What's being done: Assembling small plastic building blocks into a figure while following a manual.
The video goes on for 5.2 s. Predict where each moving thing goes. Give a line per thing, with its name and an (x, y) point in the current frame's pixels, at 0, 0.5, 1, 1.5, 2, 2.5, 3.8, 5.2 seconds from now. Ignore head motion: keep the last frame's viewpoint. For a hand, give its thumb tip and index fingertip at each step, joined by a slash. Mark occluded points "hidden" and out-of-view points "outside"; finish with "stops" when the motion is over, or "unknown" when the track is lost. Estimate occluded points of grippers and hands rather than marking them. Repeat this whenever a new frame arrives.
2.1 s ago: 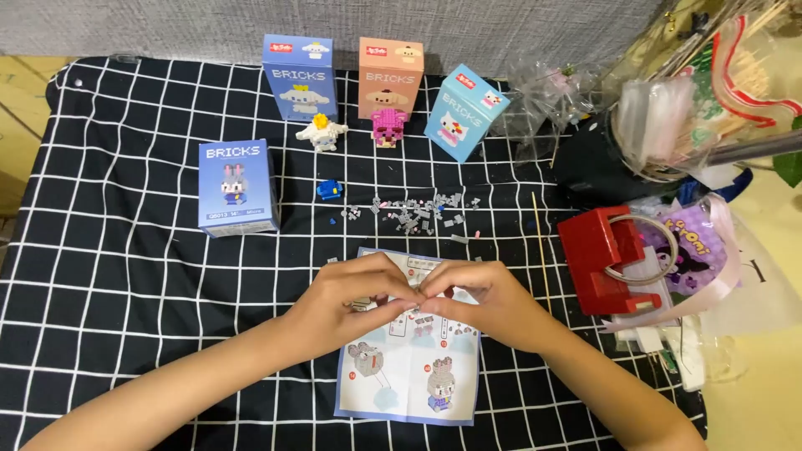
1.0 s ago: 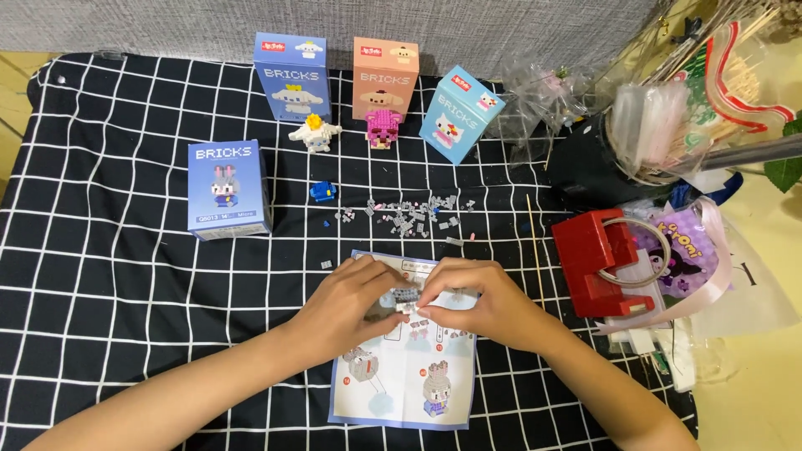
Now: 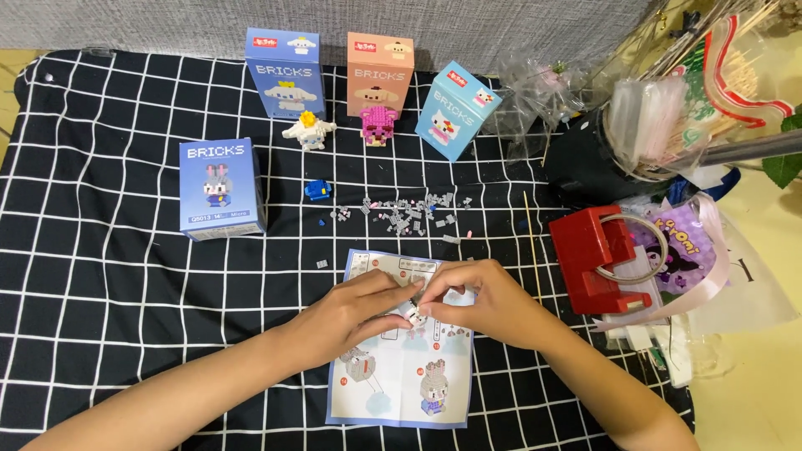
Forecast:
grey and white brick rabbit head: (414, 314) (412, 319) (413, 310) (415, 327) (413, 309) (408, 297) (414, 317) (418, 314)
left hand: (405, 324)/(420, 290) (407, 329)/(418, 302) (406, 331)/(410, 293) (408, 349)/(413, 308) (405, 319)/(412, 284) (400, 313)/(406, 280) (403, 326)/(420, 300) (407, 340)/(408, 296)
right hand: (426, 312)/(416, 310) (421, 317)/(414, 315) (426, 307)/(409, 299) (424, 322)/(420, 324) (425, 303)/(420, 305) (417, 295)/(411, 296) (424, 317)/(421, 316) (429, 327)/(430, 302)

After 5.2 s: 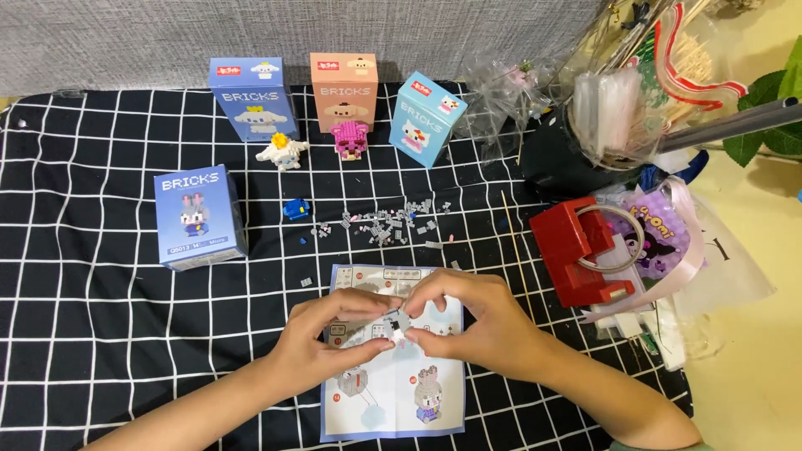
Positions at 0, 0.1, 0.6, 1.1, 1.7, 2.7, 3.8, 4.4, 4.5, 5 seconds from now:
grey and white brick rabbit head: (397, 324) (397, 326) (397, 331) (396, 330) (398, 331) (390, 312) (393, 317) (392, 332) (392, 332) (387, 312)
left hand: (389, 352)/(386, 308) (391, 353)/(387, 322) (388, 358)/(393, 325) (387, 359)/(394, 322) (386, 324)/(402, 312) (375, 332)/(381, 296) (388, 357)/(391, 296) (388, 363)/(389, 310) (388, 362)/(389, 309) (381, 335)/(386, 297)
right hand: (409, 336)/(407, 312) (405, 342)/(406, 316) (409, 348)/(402, 314) (413, 347)/(403, 309) (411, 317)/(391, 305) (417, 326)/(404, 292) (422, 335)/(411, 299) (421, 346)/(410, 314) (420, 345)/(412, 312) (424, 325)/(410, 297)

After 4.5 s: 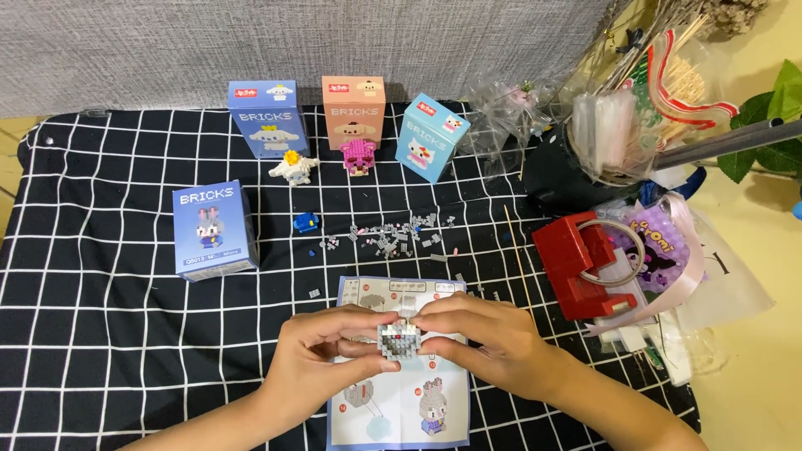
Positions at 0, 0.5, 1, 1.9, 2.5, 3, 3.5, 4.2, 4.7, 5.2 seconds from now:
grey and white brick rabbit head: (399, 341) (394, 322) (402, 328) (406, 348) (408, 350) (405, 343) (401, 349) (402, 345) (405, 359) (400, 355)
left hand: (394, 370)/(395, 319) (388, 344)/(393, 307) (388, 331)/(410, 311) (400, 376)/(411, 325) (397, 385)/(387, 329) (391, 381)/(382, 333) (395, 392)/(373, 341) (386, 380)/(377, 343) (394, 402)/(385, 346) (400, 393)/(394, 328)
right hand: (426, 354)/(418, 322) (429, 334)/(416, 307) (420, 356)/(422, 310) (425, 381)/(429, 344) (433, 366)/(424, 329) (430, 349)/(420, 321) (427, 349)/(419, 325) (424, 363)/(424, 321) (428, 368)/(424, 336) (424, 372)/(423, 339)

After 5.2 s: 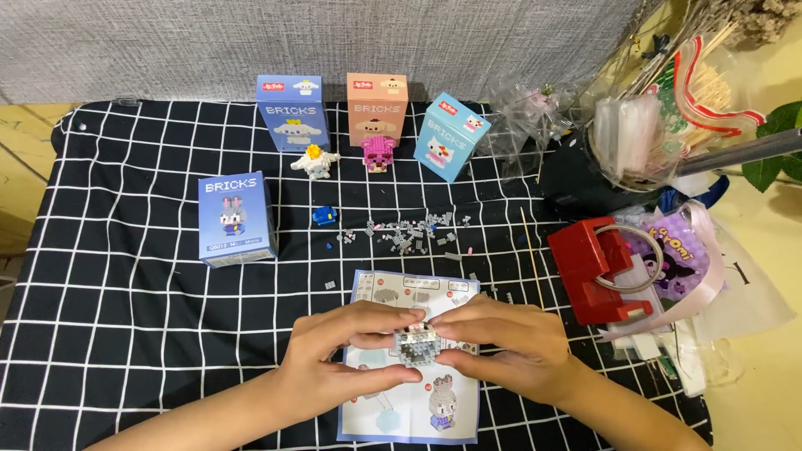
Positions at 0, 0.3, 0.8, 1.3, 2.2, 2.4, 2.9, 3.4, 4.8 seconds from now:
grey and white brick rabbit head: (417, 346) (416, 340) (415, 333) (414, 339) (416, 348) (416, 347) (412, 334) (416, 335) (372, 309)
left hand: (415, 383)/(412, 319) (416, 370)/(416, 320) (413, 363)/(414, 309) (413, 367)/(413, 319) (414, 379)/(407, 330) (413, 379)/(404, 332) (412, 367)/(404, 320) (414, 363)/(405, 324) (357, 314)/(366, 294)
right hand: (439, 364)/(441, 331) (433, 354)/(437, 329) (444, 342)/(442, 317) (437, 351)/(438, 327) (442, 360)/(437, 335) (442, 359)/(436, 332) (436, 356)/(435, 321) (439, 335)/(428, 317) (493, 304)/(481, 294)

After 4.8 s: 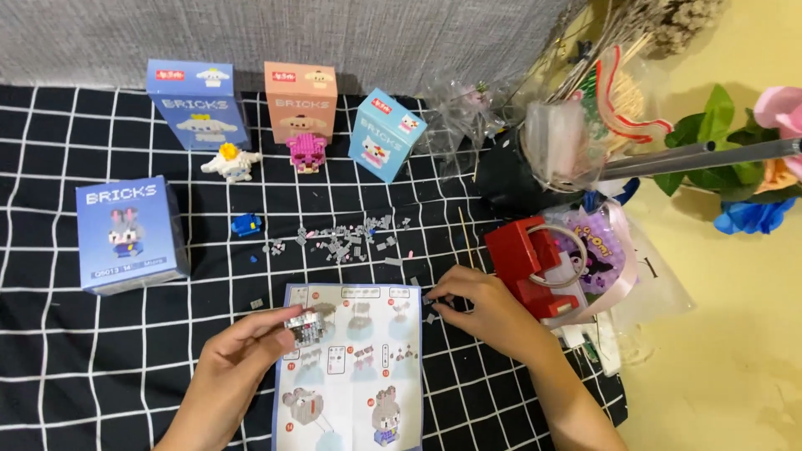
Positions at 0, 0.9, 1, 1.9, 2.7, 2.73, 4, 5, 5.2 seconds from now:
grey and white brick rabbit head: (307, 327) (312, 346) (319, 349) (345, 371) (349, 374) (349, 374) (355, 387) (341, 370) (346, 372)
left hand: (290, 336)/(300, 311) (310, 367)/(302, 350) (313, 371)/(312, 351) (339, 397)/(343, 371) (334, 398)/(346, 382) (334, 398)/(346, 383) (342, 406)/(345, 397) (348, 397)/(332, 372) (347, 395)/(334, 380)
right hand: (435, 310)/(424, 300) (428, 318)/(422, 301) (408, 347)/(403, 339) (369, 379)/(360, 366) (371, 382)/(360, 370) (371, 382)/(360, 370) (371, 401)/(363, 372) (361, 403)/(354, 353) (362, 390)/(356, 357)

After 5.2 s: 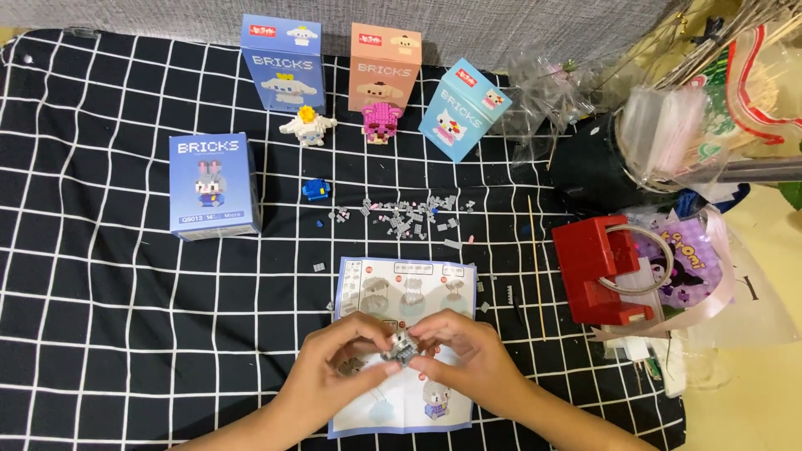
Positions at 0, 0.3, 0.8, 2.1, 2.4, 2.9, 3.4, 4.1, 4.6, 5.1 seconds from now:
grey and white brick rabbit head: (400, 347) (398, 354) (457, 300) (439, 295) (421, 303) (421, 301) (420, 303) (420, 304) (415, 308) (408, 313)
left hand: (399, 370)/(388, 354) (394, 362)/(380, 348) (379, 381)/(386, 340) (356, 379)/(352, 331) (360, 386)/(361, 333) (360, 383)/(360, 332) (359, 383)/(361, 331) (313, 316)/(325, 305) (316, 291)/(332, 275) (378, 362)/(382, 307)
right hand: (412, 367)/(409, 335) (409, 372)/(405, 341) (477, 302)/(460, 284) (442, 314)/(437, 282) (427, 326)/(423, 296) (431, 320)/(430, 297) (432, 323)/(428, 303) (432, 324)/(428, 309) (427, 328)/(423, 313) (422, 331)/(419, 316)

